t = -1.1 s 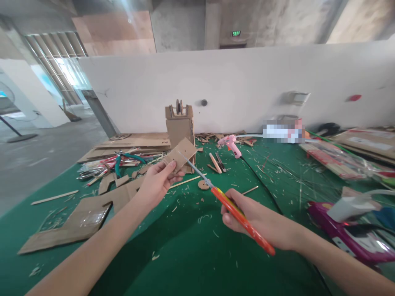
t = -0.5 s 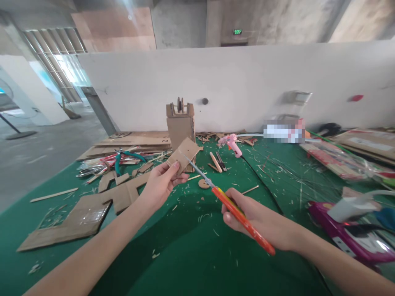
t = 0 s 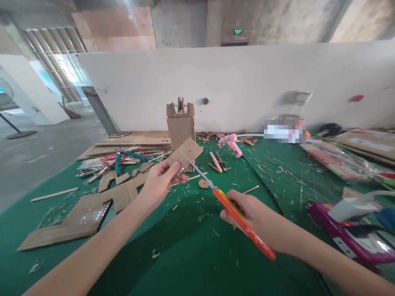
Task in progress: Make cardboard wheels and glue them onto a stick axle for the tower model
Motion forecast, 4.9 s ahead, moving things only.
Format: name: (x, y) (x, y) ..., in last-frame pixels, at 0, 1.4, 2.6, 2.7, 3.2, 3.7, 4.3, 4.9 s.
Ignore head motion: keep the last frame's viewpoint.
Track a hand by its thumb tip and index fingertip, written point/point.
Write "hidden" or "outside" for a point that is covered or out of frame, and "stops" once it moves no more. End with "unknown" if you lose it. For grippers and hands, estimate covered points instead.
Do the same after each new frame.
scissors with orange and yellow handles: (226, 202) (227, 204) (230, 202) (230, 201) (229, 203) (227, 201) (230, 188) (227, 176)
small brown cardboard piece with a hole: (185, 156) (187, 157) (192, 160) (192, 160) (192, 160) (189, 162) (182, 163) (198, 145)
left hand: (183, 163)/(183, 165) (184, 164)/(186, 162) (190, 168)/(191, 170) (190, 168)/(191, 170) (189, 168)/(191, 169) (188, 167)/(191, 172) (185, 167)/(184, 166) (204, 149)/(203, 149)
right hand: (217, 215)/(233, 216) (221, 215)/(237, 217) (223, 213)/(238, 217) (222, 213)/(238, 217) (221, 211)/(235, 216) (220, 209)/(234, 216) (224, 195)/(225, 207) (224, 187)/(217, 187)

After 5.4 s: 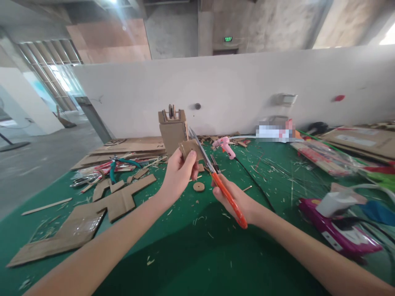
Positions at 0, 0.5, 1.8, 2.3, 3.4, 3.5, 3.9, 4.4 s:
right hand: (211, 187)/(212, 191) (210, 188)/(216, 193) (211, 189)/(218, 195) (216, 193)/(219, 197) stops

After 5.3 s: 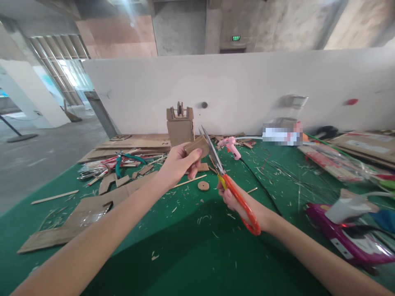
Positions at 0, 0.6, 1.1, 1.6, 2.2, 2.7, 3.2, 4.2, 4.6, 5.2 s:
left hand: (204, 149)/(197, 158) (201, 148)/(198, 159) (204, 149)/(197, 162) (202, 149)/(197, 160) (203, 150)/(194, 159) (204, 150)/(195, 159) (206, 150)/(197, 165) (206, 152)/(198, 166) (207, 154)/(196, 170) (206, 156)/(201, 165)

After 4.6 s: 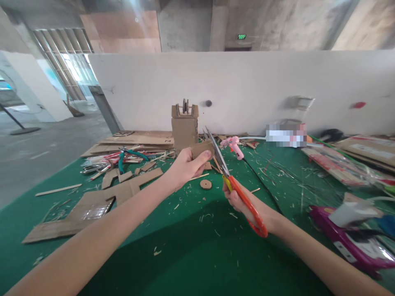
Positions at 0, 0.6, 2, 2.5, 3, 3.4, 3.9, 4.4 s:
left hand: (213, 152)/(200, 168) (212, 154)/(206, 163) (213, 152)/(202, 161) (215, 149)/(211, 166) (216, 153)/(208, 168) (215, 156)/(200, 173) (213, 155)/(203, 169) (207, 152)/(203, 162)

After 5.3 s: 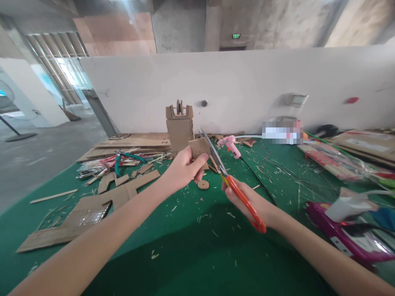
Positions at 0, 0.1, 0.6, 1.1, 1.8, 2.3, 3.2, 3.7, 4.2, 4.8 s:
right hand: (222, 189)/(226, 196) (221, 189)/(229, 196) (224, 194)/(224, 196) (226, 190)/(226, 198) (221, 187)/(229, 195) (224, 190)/(229, 197) (226, 198)/(229, 201) (222, 190)/(230, 197) (226, 192)/(228, 197) (225, 193)/(227, 196)

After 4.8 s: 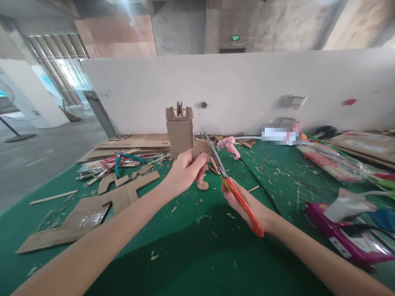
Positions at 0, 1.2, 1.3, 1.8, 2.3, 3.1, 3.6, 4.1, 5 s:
right hand: (224, 194)/(226, 197) (225, 195)/(226, 198) (225, 194)/(224, 197) (221, 190)/(228, 197) (226, 193)/(224, 194) (223, 194)/(227, 198) (220, 191)/(229, 198) (221, 194)/(225, 197) (229, 202)/(222, 198)

